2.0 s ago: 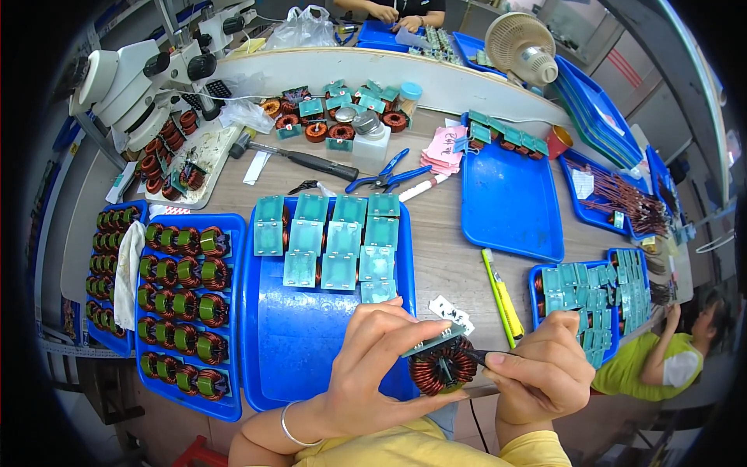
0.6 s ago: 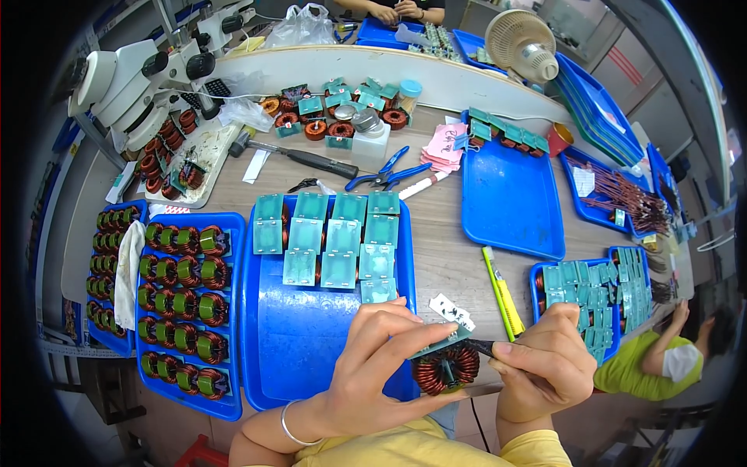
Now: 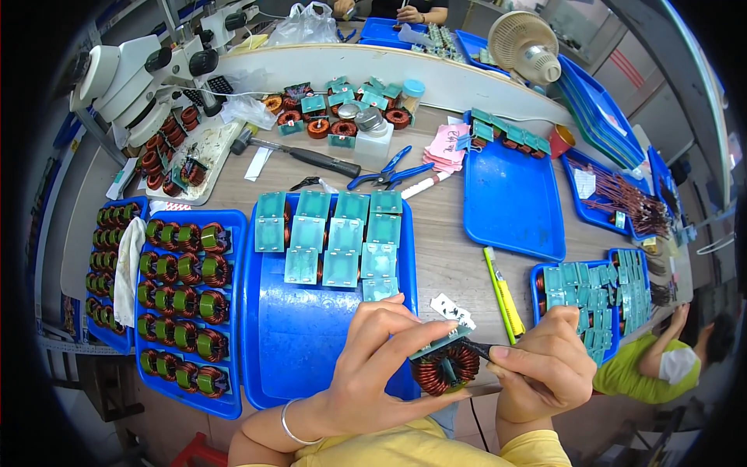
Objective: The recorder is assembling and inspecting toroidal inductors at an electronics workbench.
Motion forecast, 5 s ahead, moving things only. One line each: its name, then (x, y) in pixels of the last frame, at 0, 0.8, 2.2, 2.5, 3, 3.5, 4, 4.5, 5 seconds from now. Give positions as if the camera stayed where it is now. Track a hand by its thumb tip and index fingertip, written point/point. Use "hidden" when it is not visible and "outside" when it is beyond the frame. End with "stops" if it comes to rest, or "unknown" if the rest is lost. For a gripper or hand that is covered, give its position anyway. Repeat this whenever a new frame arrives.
copper toroidal inductor with green base: (445, 362) (442, 361) (452, 365) (442, 359) (439, 366) (440, 359) (438, 345) (436, 330) (278, 373)
black pointed hand tool: (484, 350) (483, 350) (503, 323) (498, 372) (482, 360) (467, 370) (480, 285) (469, 266) (472, 250)
left hand: (459, 393)/(450, 328) (458, 384)/(453, 322) (441, 396)/(442, 326) (443, 388)/(439, 329) (443, 394)/(439, 334) (444, 384)/(444, 329) (438, 386)/(426, 308) (430, 353)/(447, 315) (289, 395)/(273, 361)
right hand: (480, 361)/(494, 350) (477, 359)/(493, 347) (455, 388)/(517, 324) (483, 377)/(506, 374) (469, 372)/(489, 363) (458, 376)/(476, 369) (440, 382)/(484, 276) (439, 337)/(468, 253) (455, 301)/(471, 235)

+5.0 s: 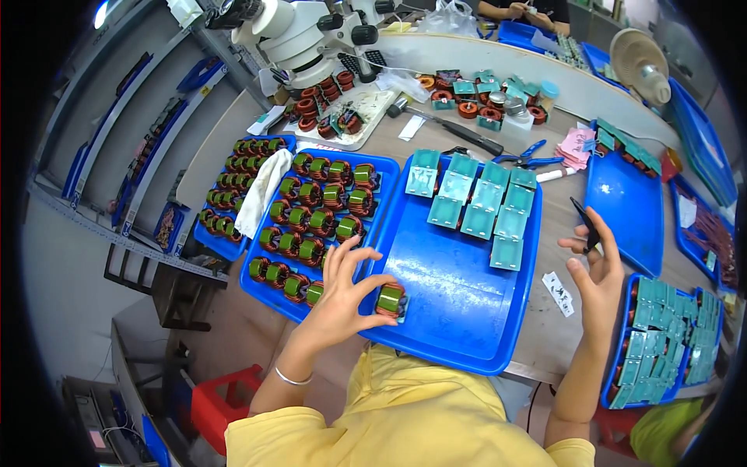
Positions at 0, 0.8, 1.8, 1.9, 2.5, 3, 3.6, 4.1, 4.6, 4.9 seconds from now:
copper toroidal inductor with green base: (391, 301) hidden (381, 313) stops
copper toroidal inductor with green base: (445, 212) (446, 213) (520, 257) (535, 262) (543, 257) (552, 255) (556, 270) (541, 268) stops
black pointed hand tool: (587, 224) (562, 222) (578, 234) (577, 233) (572, 231) (595, 229) (605, 245) (570, 232) stops
left hand: (392, 325)/(393, 287) (436, 228)/(440, 187) (506, 250)/(510, 229) (525, 253)/(530, 236) (537, 272)/(538, 240) (543, 291)/(542, 224) (539, 306)/(547, 240) (542, 311)/(525, 217) (539, 304)/(520, 229) (541, 307)/(523, 228)
right hand: (566, 267)/(588, 212) (546, 231)/(560, 203) (557, 265)/(577, 217) (557, 274)/(576, 219) (538, 286)/(574, 220) (548, 290)/(596, 219) (548, 308)/(610, 237) (539, 308)/(572, 221) (538, 304)/(570, 227) (538, 303)/(568, 222)

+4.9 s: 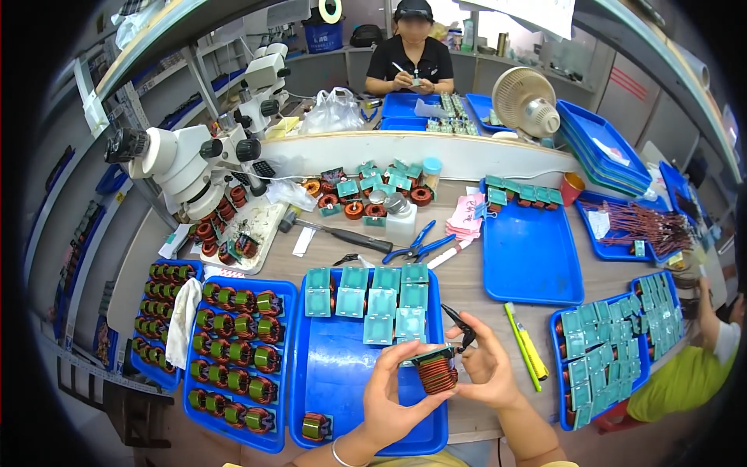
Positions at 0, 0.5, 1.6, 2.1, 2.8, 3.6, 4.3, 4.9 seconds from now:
copper toroidal inductor with green base: (435, 370) (433, 368) (439, 377) (453, 379) (455, 385) stops
black pointed hand tool: (460, 325) (460, 324) (476, 326) (517, 339) (519, 337) (520, 343) (541, 352) (542, 366)
left hand: (454, 396)/(414, 340) (448, 390)/(415, 342) (450, 405)/(425, 353) (454, 410)/(434, 356) (456, 421)/(428, 360) (459, 426)/(429, 365) (456, 421)/(440, 359) (455, 421)/(437, 358)
right hand: (449, 394)/(462, 314) (444, 391)/(461, 313) (452, 403)/(477, 318) (458, 408)/(521, 328) (454, 423)/(525, 327) (456, 423)/(526, 332) (449, 431)/(550, 340) (449, 422)/(546, 358)

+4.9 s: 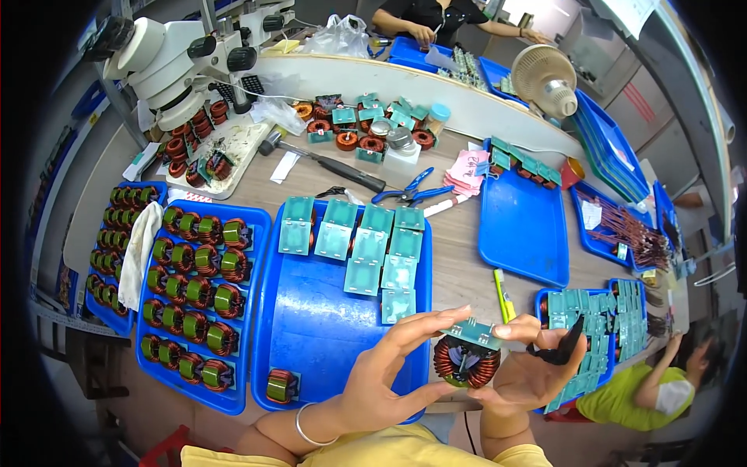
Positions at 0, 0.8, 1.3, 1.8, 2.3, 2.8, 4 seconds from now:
black pointed hand tool: (567, 342) (561, 332) (554, 322) (552, 344) (555, 310) (503, 304) (484, 355)
left hand: (458, 394)/(451, 319) (454, 394)/(449, 323) (456, 400)/(445, 324) (453, 400)/(463, 333) (461, 407)/(454, 327) (457, 392)/(442, 327) (453, 388)/(445, 332)
right hand: (449, 395)/(579, 334) (448, 414)/(571, 320) (450, 415)/(563, 312) (440, 420)/(562, 329) (504, 397)/(564, 299) (446, 401)/(508, 299) (475, 366)/(489, 359)

